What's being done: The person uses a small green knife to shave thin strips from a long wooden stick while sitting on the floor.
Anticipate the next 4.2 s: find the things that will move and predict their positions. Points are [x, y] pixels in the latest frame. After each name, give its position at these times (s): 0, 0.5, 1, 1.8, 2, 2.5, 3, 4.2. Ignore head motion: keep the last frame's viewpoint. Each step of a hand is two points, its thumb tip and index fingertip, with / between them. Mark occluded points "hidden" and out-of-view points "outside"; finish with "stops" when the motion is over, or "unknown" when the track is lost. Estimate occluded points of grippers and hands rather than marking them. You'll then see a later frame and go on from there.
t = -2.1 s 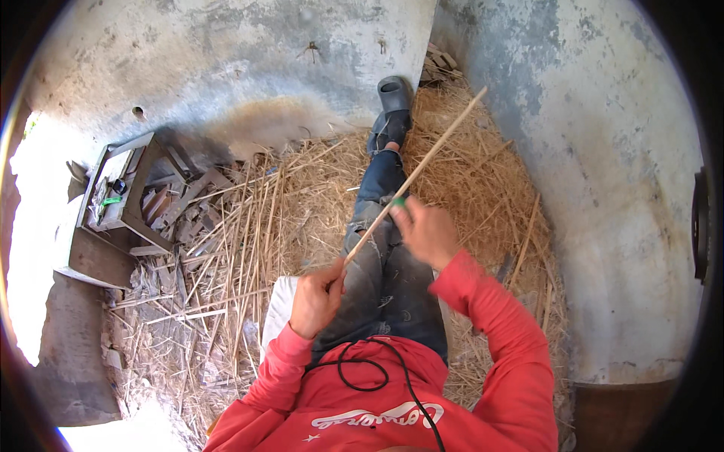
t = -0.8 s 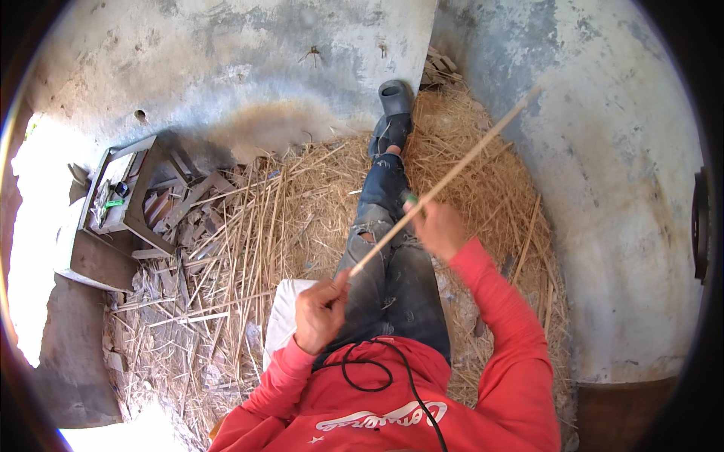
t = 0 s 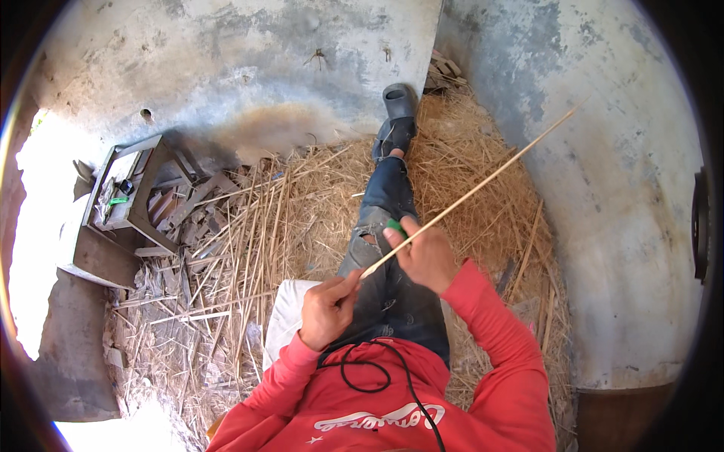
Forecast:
long thin wooden stick: [468, 194] [405, 135] [394, 116] [223, 160] [229, 167] [242, 176] [264, 188] [301, 176]
small green utility knife: [396, 228] [431, 206] [400, 224] [409, 237] [415, 233] [413, 235] [429, 236] [468, 221]
left hand: [352, 285]/[355, 269] [347, 271]/[358, 262] [363, 247]/[378, 240] [316, 206]/[319, 190] [316, 207]/[318, 195] [304, 203]/[311, 204] [215, 169]/[227, 166] [198, 153]/[205, 145]
right hand: [396, 221]/[410, 227] [415, 198]/[420, 206] [374, 228]/[370, 216] [382, 249]/[380, 233] [387, 246]/[384, 232] [392, 241]/[385, 235] [412, 249]/[403, 246] [451, 228]/[447, 223]

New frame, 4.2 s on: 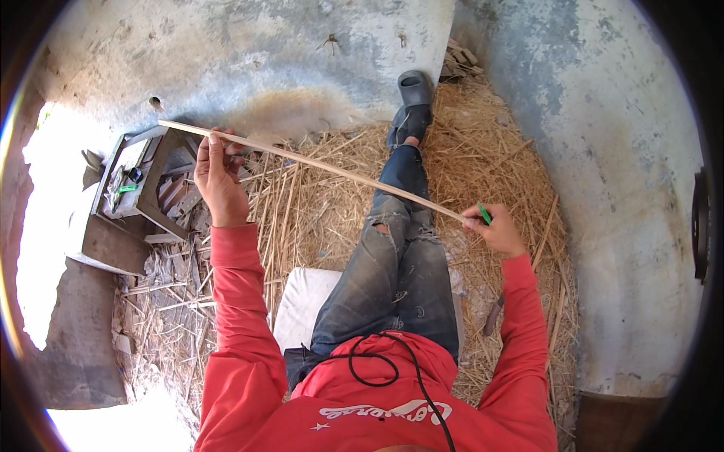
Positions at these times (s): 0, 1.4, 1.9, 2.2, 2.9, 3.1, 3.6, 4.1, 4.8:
long thin wooden stick: [315, 163] [356, 288] [358, 297] stops
small green utility knife: [485, 215] [399, 240] [409, 224] [416, 214] [404, 224] [413, 223] [393, 249] [395, 251] [401, 225]
left hand: [208, 139]/[215, 130] [376, 246]/[383, 232] [380, 258]/[385, 243] [380, 263]/[385, 245] [378, 272]/[382, 251] [380, 273]/[389, 254] [372, 264]/[384, 241] stops
right hand: [468, 221]/[464, 216] [391, 245]/[399, 241] [399, 238]/[410, 235] [398, 238]/[415, 242] [401, 229]/[419, 240] [411, 229]/[423, 244] [391, 250]/[409, 255] [391, 248]/[409, 255] [388, 242]/[409, 246]

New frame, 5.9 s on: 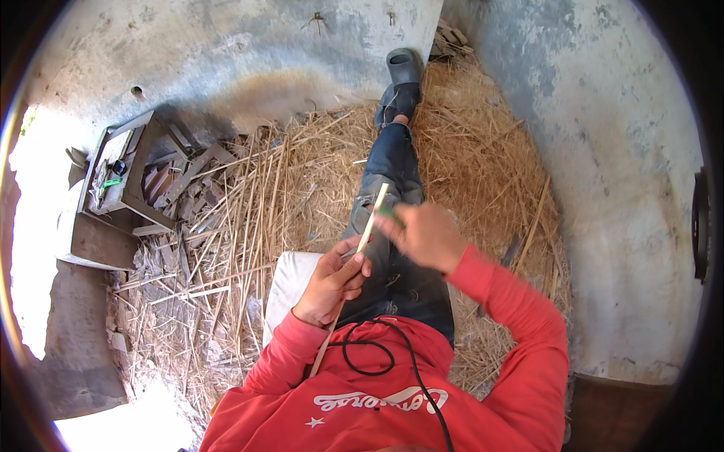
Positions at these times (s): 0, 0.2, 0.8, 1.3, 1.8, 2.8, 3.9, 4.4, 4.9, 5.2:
small green utility knife: [387, 214] [380, 240] [395, 199] [389, 209] [385, 218] [374, 236] [386, 207] [384, 210] [387, 202] [419, 189]
right hand: [377, 226]/[403, 231] [374, 234]/[400, 236] [375, 224]/[402, 229] [376, 219]/[402, 227] [409, 162]/[425, 185] [367, 234]/[388, 235] [368, 225]/[399, 228] [370, 227]/[400, 233] [372, 218]/[398, 223] [390, 180]/[409, 199]

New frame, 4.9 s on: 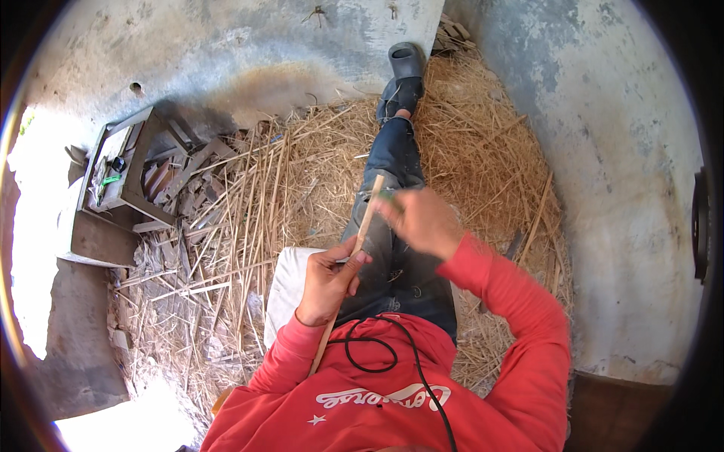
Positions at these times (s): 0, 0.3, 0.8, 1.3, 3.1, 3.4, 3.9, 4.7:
long thin wooden stick: [345, 280] [345, 283] [344, 275] [356, 270] [346, 254] [326, 255] [304, 235] [373, 171]
small green utility knife: [389, 198] [421, 184] [469, 165] [395, 224] hidden hidden [374, 158] [442, 85]
left hand: [362, 254]/[362, 238] [364, 260]/[366, 242] [355, 246]/[363, 230] [365, 233]/[379, 225] [373, 223]/[378, 204] [348, 216]/[355, 199] [314, 192]/[323, 167] [404, 113]/[408, 109]
right hand: [374, 213]/[400, 219] [392, 175]/[412, 195] [461, 146]/[464, 154] [393, 229]/[408, 229] [385, 187]/[402, 193] [349, 191]/[367, 197] [338, 176]/[362, 172] [442, 84]/[448, 104]

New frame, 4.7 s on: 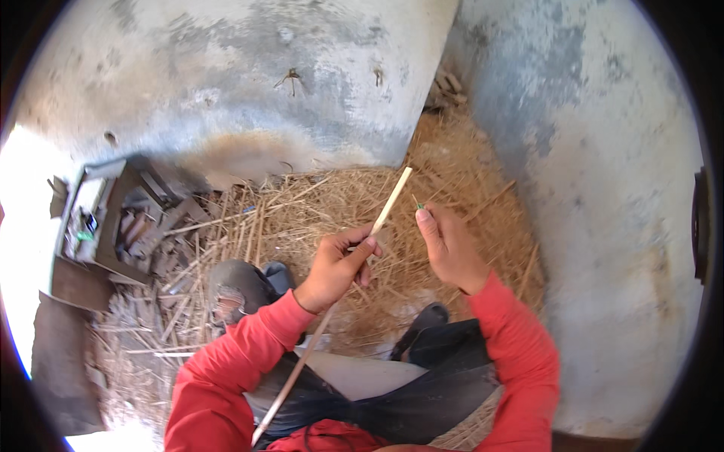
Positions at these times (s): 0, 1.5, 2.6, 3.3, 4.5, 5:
long thin wooden stick: [333, 307] [317, 290] [378, 296] [348, 301] [336, 299] [344, 290]
small green utility knife: [421, 208] [386, 222] [460, 236] [412, 255] [426, 224] [415, 234]
left hand: [372, 241]/[378, 227] [352, 257]/[359, 240] [413, 273]/[418, 255] [377, 275]/[384, 256] [369, 277]/[373, 258] [372, 271]/[380, 256]
right hand: [419, 213]/[425, 229] [371, 226]/[380, 232] [452, 234]/[448, 236] [405, 255]/[406, 253] [406, 223]/[407, 237] [405, 231]/[403, 243]

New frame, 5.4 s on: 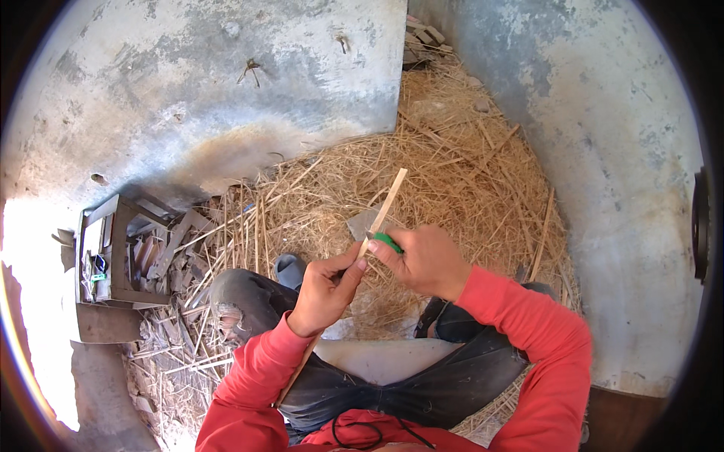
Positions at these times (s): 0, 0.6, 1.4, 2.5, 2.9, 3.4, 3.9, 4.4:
long thin wooden stick: [342, 288] [337, 294] [344, 292] [347, 282] [363, 279] [377, 253] [358, 255] [364, 259]
small green utility knife: [387, 241] [402, 215] [422, 179] [431, 200] [442, 196] [465, 159] [382, 240] [393, 237]
left hand: [364, 262]/[367, 244] [364, 267]/[365, 249] [369, 270]/[369, 251] [366, 254]/[382, 241] [377, 261]/[397, 251] [377, 264]/[390, 243] [367, 249]/[378, 248] [368, 267]/[375, 245]
right hand: [375, 241]/[392, 242] [461, 154]/[466, 185] [415, 185]/[418, 193] [401, 205]/[403, 209] [414, 186]/[420, 205] [461, 162]/[461, 177] [370, 247]/[394, 246] [382, 245]/[396, 238]

